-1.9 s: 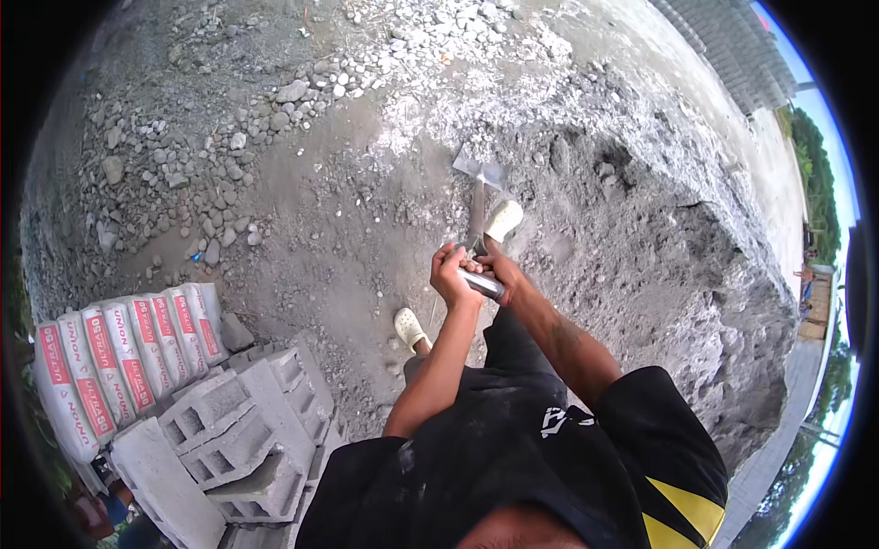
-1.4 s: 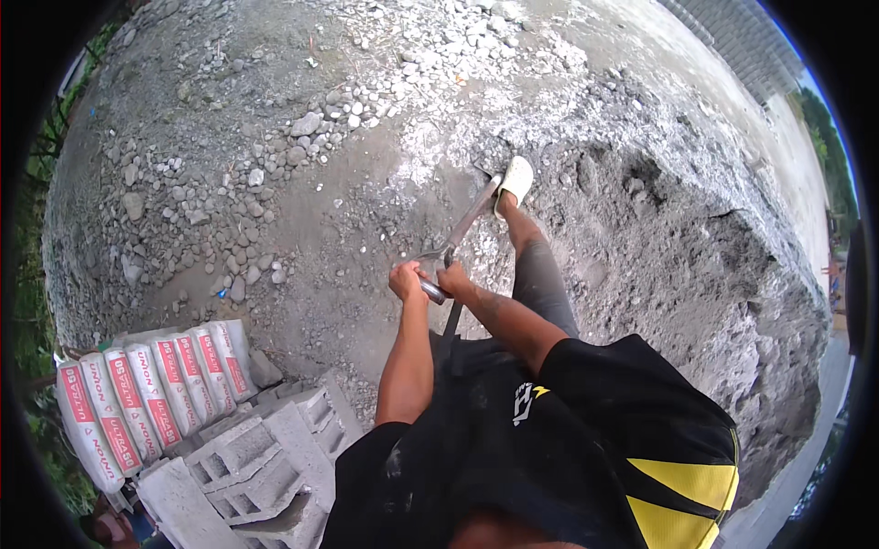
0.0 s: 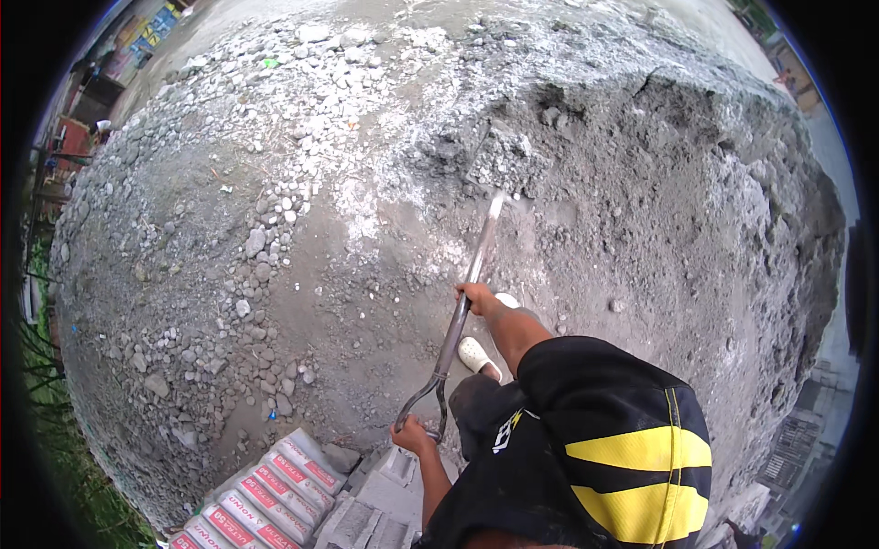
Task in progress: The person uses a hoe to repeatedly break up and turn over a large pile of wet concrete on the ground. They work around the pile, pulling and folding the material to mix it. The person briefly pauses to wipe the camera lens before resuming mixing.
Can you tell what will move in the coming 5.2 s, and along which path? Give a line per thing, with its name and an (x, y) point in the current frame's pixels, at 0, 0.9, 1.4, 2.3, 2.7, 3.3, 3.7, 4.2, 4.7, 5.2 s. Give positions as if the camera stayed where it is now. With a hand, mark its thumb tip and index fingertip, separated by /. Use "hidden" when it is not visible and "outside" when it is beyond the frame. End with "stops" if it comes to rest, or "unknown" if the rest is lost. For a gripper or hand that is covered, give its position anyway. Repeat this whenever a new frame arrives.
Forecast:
metal shovel with D-handle: (471, 279) (679, 498) (660, 405) (631, 131) (600, 128) (588, 180) (584, 186) (582, 186) (596, 222) (588, 289)
left hand: (411, 415)/(406, 417) (695, 501)/(705, 493) (667, 439)/(666, 424) (605, 166)/(602, 169) (548, 136)/(556, 140) (569, 233)/(572, 237) (563, 251)/(564, 257) (569, 246)/(566, 249) (574, 314)/(571, 317) (504, 332)/(500, 332)
right hand: (456, 285)/(458, 287) (672, 489)/(670, 491) (652, 373)/(650, 377) (627, 167)/(622, 172) (558, 145)/(561, 150) (586, 248)/(583, 234) (616, 246)/(613, 243) (573, 165)/(575, 178) (584, 210)/(584, 213) (582, 274)/(580, 275)

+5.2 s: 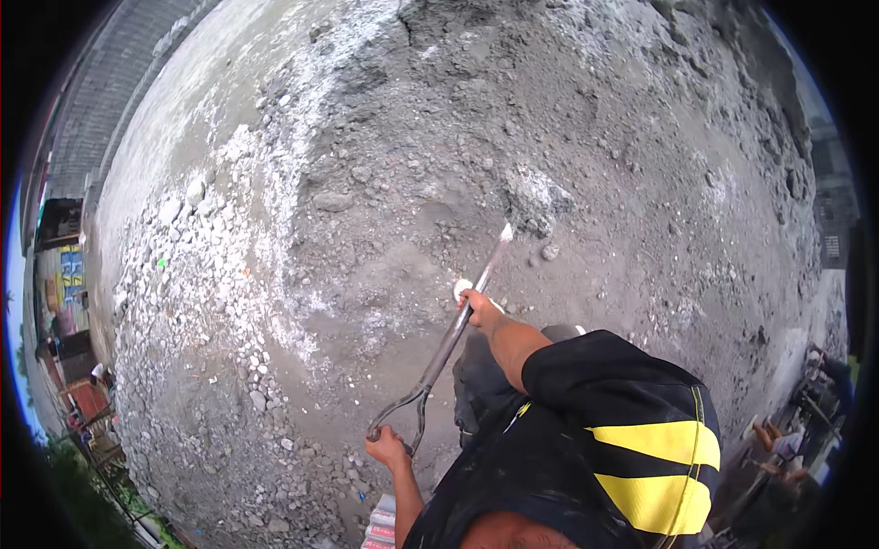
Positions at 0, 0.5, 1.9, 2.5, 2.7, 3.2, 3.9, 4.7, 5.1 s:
metal shovel with D-handle: (463, 316) (660, 375) (408, 219) (397, 187) (404, 198) (436, 214) (457, 289) (617, 332) (717, 438)
left hand: (388, 426)/(385, 428) (602, 363)/(602, 354) (421, 266)/(413, 262) (399, 223)/(394, 220) (414, 246)/(409, 248) (441, 306)/(438, 315) (439, 413)/(433, 419) (511, 343)/(507, 337) (731, 468)/(742, 447)
right hand: (462, 290)/(461, 293) (667, 358)/(664, 358) (424, 259)/(436, 255) (399, 213)/(407, 212) (417, 216)/(420, 217) (425, 202)/(434, 206) (450, 269)/(452, 272) (603, 317)/(600, 317) (712, 411)/(709, 409)

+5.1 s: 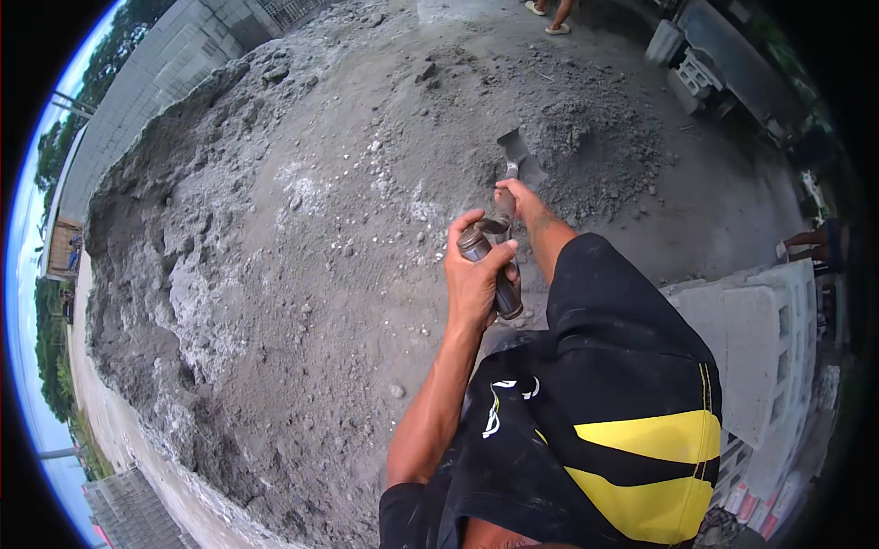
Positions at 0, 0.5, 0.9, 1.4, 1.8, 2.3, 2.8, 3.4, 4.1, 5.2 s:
metal shovel with D-handle: (504, 209) (430, 424) (414, 522) outside (397, 527) (418, 507) (419, 507) (443, 476) (478, 223) (418, 539)
left hand: (500, 257)/(469, 227) (430, 519)/(420, 516) (470, 545)/(471, 547) outside (442, 531)/(444, 529) (473, 512)/(476, 509) (488, 519)/(490, 518) (516, 520)/(520, 519) (475, 327)/(457, 326) (439, 541)/(445, 541)
right hand: (493, 186)/(492, 191) (431, 410)/(433, 412) (430, 510)/(431, 504) (403, 532)/(406, 534) (435, 515)/(430, 502) (416, 499)/(413, 483) (418, 500)/(419, 499) (431, 461)/(432, 460) (460, 186)/(464, 186) (432, 514)/(436, 515)

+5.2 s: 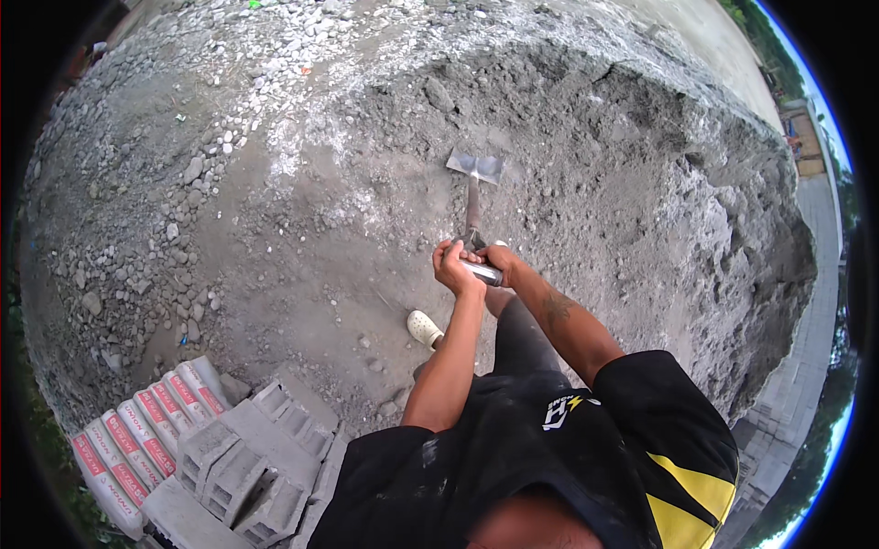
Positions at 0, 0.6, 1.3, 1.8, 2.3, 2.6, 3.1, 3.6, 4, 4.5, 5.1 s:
metal shovel with D-handle: (472, 213) (461, 189) (463, 217) (453, 252) (428, 340) (464, 350) (587, 512) outside (563, 512) (566, 515) (569, 518)
left hand: (458, 244)/(447, 243) (435, 229)/(426, 225) (439, 283)/(435, 287) (401, 357)/(398, 358) (332, 425)/(327, 422) (363, 363)/(360, 357) (603, 510)/(611, 509) (618, 542)/(621, 541) (573, 507)/(576, 506) outside/(548, 548) (588, 525)/(588, 523)
right hand: (472, 254)/(469, 258) (451, 232)/(459, 240) (459, 204)/(461, 206) (446, 241)/(448, 243) (424, 322)/(423, 324) (469, 329)/(467, 329) (585, 502)/(582, 495) outside outside unknown

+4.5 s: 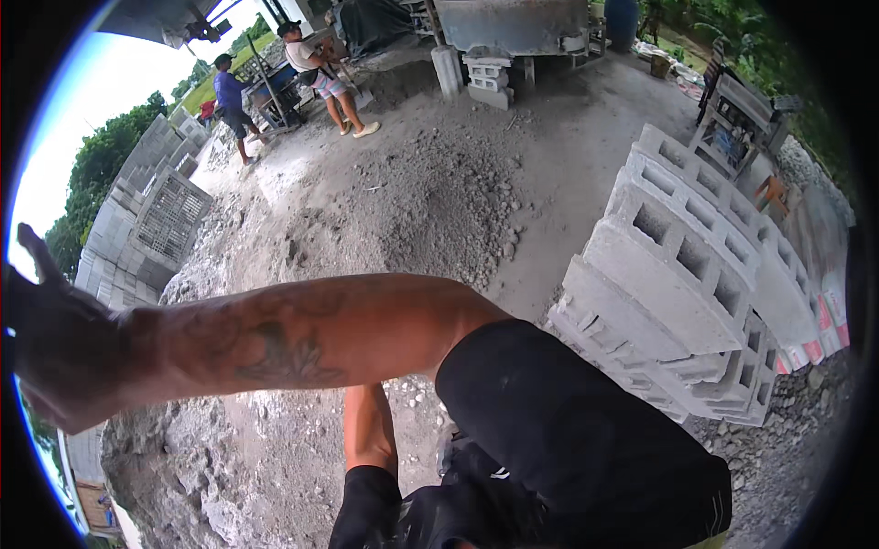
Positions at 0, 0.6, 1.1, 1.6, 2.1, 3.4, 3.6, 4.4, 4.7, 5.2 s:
metal shovel with D-handle: (353, 369) (346, 361) (397, 387) (399, 398) (409, 390) (421, 453) (423, 466) (497, 523) outside outside
left hand: (362, 319)/(357, 316) (314, 352)/(313, 346) (430, 404)/(423, 385) (416, 418)/(413, 389) (427, 414)/(416, 386) (449, 465)/(423, 461) (444, 473)/(420, 469) (531, 548)/outside outside outside

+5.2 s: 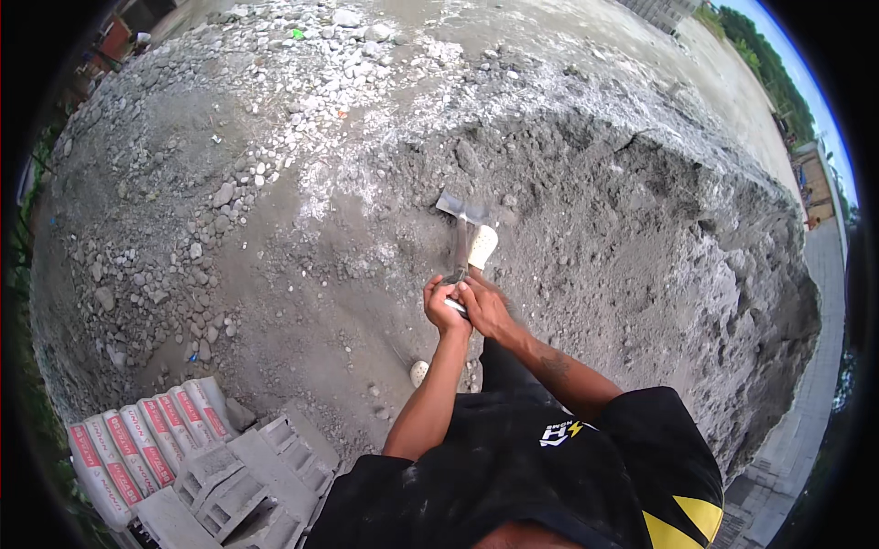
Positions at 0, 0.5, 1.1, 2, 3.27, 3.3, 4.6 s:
metal shovel with D-handle: (461, 247) (448, 243) (446, 240) (439, 246) (451, 255) stops
left hand: (446, 287)/(436, 275) (400, 282)/(398, 285) (382, 302)/(383, 307) (390, 302)/(387, 310) (442, 332)/(442, 333) (442, 332)/(441, 333) (432, 339)/(429, 326)
right hand: (462, 285)/(458, 293) (423, 298)/(423, 296) (553, 301)/(554, 304) (521, 322)/(523, 320) (556, 379)/(555, 382) (556, 379)/(555, 382) (624, 370)/(625, 368)

